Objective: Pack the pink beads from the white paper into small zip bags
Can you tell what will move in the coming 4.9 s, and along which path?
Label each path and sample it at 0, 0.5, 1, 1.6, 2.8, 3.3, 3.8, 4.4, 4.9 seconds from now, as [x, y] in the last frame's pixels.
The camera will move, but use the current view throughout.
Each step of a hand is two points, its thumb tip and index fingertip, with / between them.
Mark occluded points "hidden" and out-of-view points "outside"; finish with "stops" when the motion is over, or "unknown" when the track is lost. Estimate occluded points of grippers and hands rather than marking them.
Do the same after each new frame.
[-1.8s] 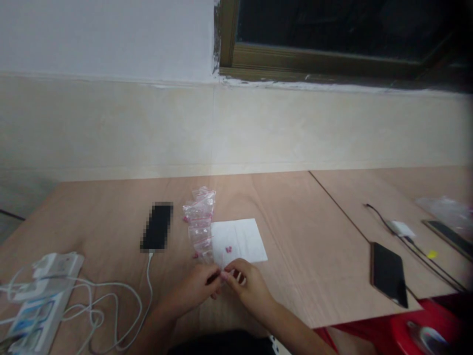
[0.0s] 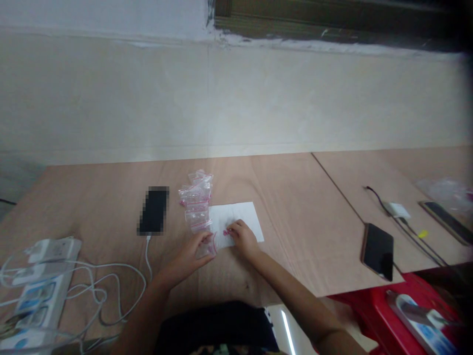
small clear zip bag: [208, 245] [211, 244] [213, 243] [210, 244] [206, 240] [209, 239] [207, 241] [215, 254] [216, 255]
small bunch of pink beads: [226, 232] [229, 233] [220, 237] [214, 242] hidden hidden hidden hidden hidden
left hand: [213, 256]/[213, 235] [216, 255]/[216, 236] [217, 254]/[216, 236] [215, 253]/[215, 236] [211, 254]/[212, 233] [212, 251]/[213, 232] [212, 253]/[204, 230] [207, 250]/[206, 255] [215, 248]/[213, 255]
right hand: [233, 232]/[226, 233] [231, 234]/[228, 231] [224, 240]/[221, 239] [220, 243]/[218, 243] [226, 210]/[227, 213] [215, 230]/[215, 232] [217, 243]/[217, 241] [222, 245]/[223, 242] [216, 244]/[218, 247]

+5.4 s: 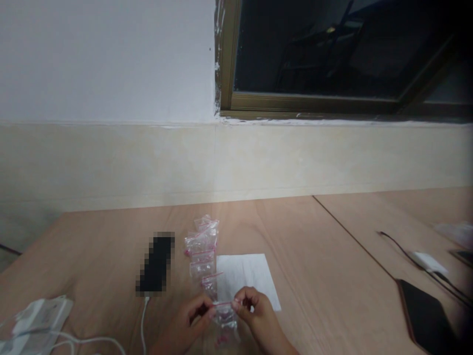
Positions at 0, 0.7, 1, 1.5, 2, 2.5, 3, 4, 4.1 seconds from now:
small clear zip bag: [225, 323] [176, 294] [192, 295] [205, 271] [205, 271] [208, 272] [215, 273] [227, 292] [230, 300]
small clear zip bag: [211, 284] [211, 289] [222, 287] [211, 294] [211, 300] stops
white paper sheet: [247, 282] [247, 282] [247, 282] [247, 282] [264, 282] [275, 279] stops
small bunch of pink beads: [222, 340] [197, 319] [190, 313] hidden hidden hidden hidden hidden [220, 312]
left hand: [216, 309]/[214, 318] [169, 294]/[169, 302] [186, 287]/[185, 296] [184, 295]/[182, 297] [194, 298]/[191, 301] [200, 275]/[199, 277] [218, 292]/[214, 299] [224, 303]/[228, 277] [236, 323]/[234, 273]
right hand: [232, 302]/[235, 307] [218, 302]/[220, 276] [225, 295]/[226, 275] [221, 295]/[230, 273] [266, 296]/[261, 279] [237, 292]/[234, 283] [218, 277]/[221, 289] [240, 293]/[243, 306] [243, 290]/[247, 303]

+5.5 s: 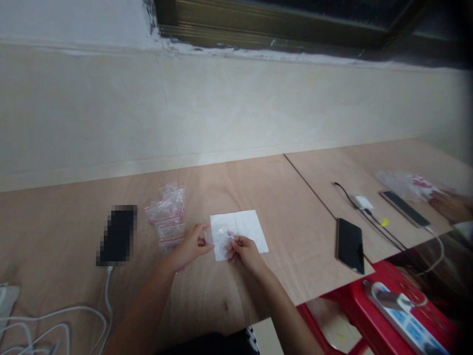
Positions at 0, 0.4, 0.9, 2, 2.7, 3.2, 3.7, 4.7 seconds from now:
small clear zip bag: [218, 239] [223, 232] [224, 233] [211, 261] [201, 279] [203, 275] [194, 268] [201, 253]
left hand: [213, 246]/[211, 229] [212, 238]/[211, 222] [212, 239]/[216, 222] [194, 255]/[195, 243] [194, 259]/[195, 266] [192, 258]/[188, 269] unknown
right hand: [230, 241]/[231, 247] [235, 237]/[238, 238] [238, 236]/[241, 239] [223, 251]/[227, 259] [200, 257]/[205, 261] [200, 256]/[204, 259] [198, 262]/[203, 264] [210, 224]/[213, 235]

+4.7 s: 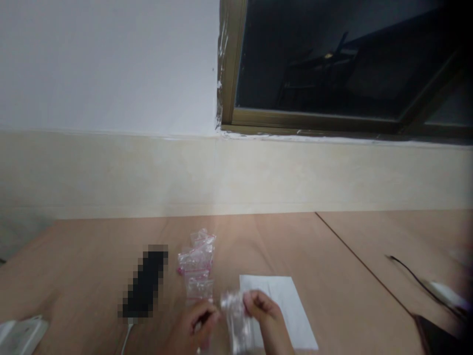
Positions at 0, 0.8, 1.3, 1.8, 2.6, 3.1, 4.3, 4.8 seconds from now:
small clear zip bag: [236, 321] [258, 257] stops
small clear zip bag: [202, 338] [202, 338] [216, 349] outside [223, 340] [236, 350] [238, 324] [249, 307]
left hand: [216, 311]/[217, 321] [201, 324]/[201, 329] outside outside [218, 345]/[224, 327] [235, 341]/[233, 342] [235, 352]/[240, 312] [243, 320]/[240, 292]
right hand: [248, 282]/[249, 298] [257, 271]/[257, 271] [214, 345]/outside outside [228, 341]/outside [234, 329]/[239, 346] [257, 312]/[261, 325] [264, 315]/[263, 326]

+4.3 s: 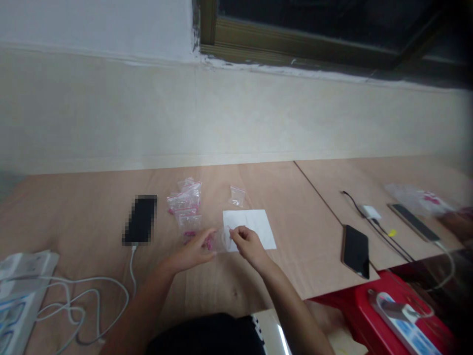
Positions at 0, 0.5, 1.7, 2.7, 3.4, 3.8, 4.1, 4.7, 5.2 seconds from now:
small clear zip bag: [217, 240] [226, 231] [232, 231] [217, 242] [214, 245] [214, 245] [214, 245] [238, 195] [243, 188]
left hand: [216, 256]/[220, 234] [223, 239]/[221, 223] [219, 231]/[216, 230] [212, 250]/[212, 236] [163, 216]/[157, 206] [153, 215]/[145, 208] [153, 215]/[148, 208] unknown
right hand: [233, 232]/[235, 239] [238, 234]/[237, 241] [247, 230]/[248, 237] [260, 197]/[260, 201] [254, 229]/[253, 227] [252, 229]/[249, 229] [215, 259]/[208, 245] [234, 206]/[227, 199] [221, 210]/[220, 206]

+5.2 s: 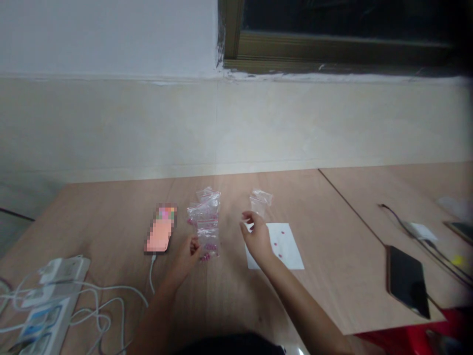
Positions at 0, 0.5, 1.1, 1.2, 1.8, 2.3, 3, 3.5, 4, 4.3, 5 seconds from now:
small clear zip bag: [208, 244] [223, 263] [228, 272] [229, 271] [223, 263] [238, 259] [240, 255] [251, 248] [252, 249] [253, 246] [256, 245]
left hand: [203, 247]/[202, 242] [213, 276]/[223, 268] [232, 282]/[229, 293] [230, 280]/[227, 292] [218, 267]/[226, 254] [235, 271]/[237, 252] [235, 257]/[237, 255] [245, 260]/[243, 241] [247, 261]/[243, 240] [246, 258]/[241, 238] [247, 252]/[244, 233]
right hand: [243, 223]/[241, 218] [226, 255]/[227, 268] [225, 272]/[229, 284] [225, 275]/[230, 284] [229, 271]/[235, 281] [249, 254]/[253, 263] [249, 265]/[245, 266] [263, 250]/[260, 256] [267, 249]/[264, 260] stops

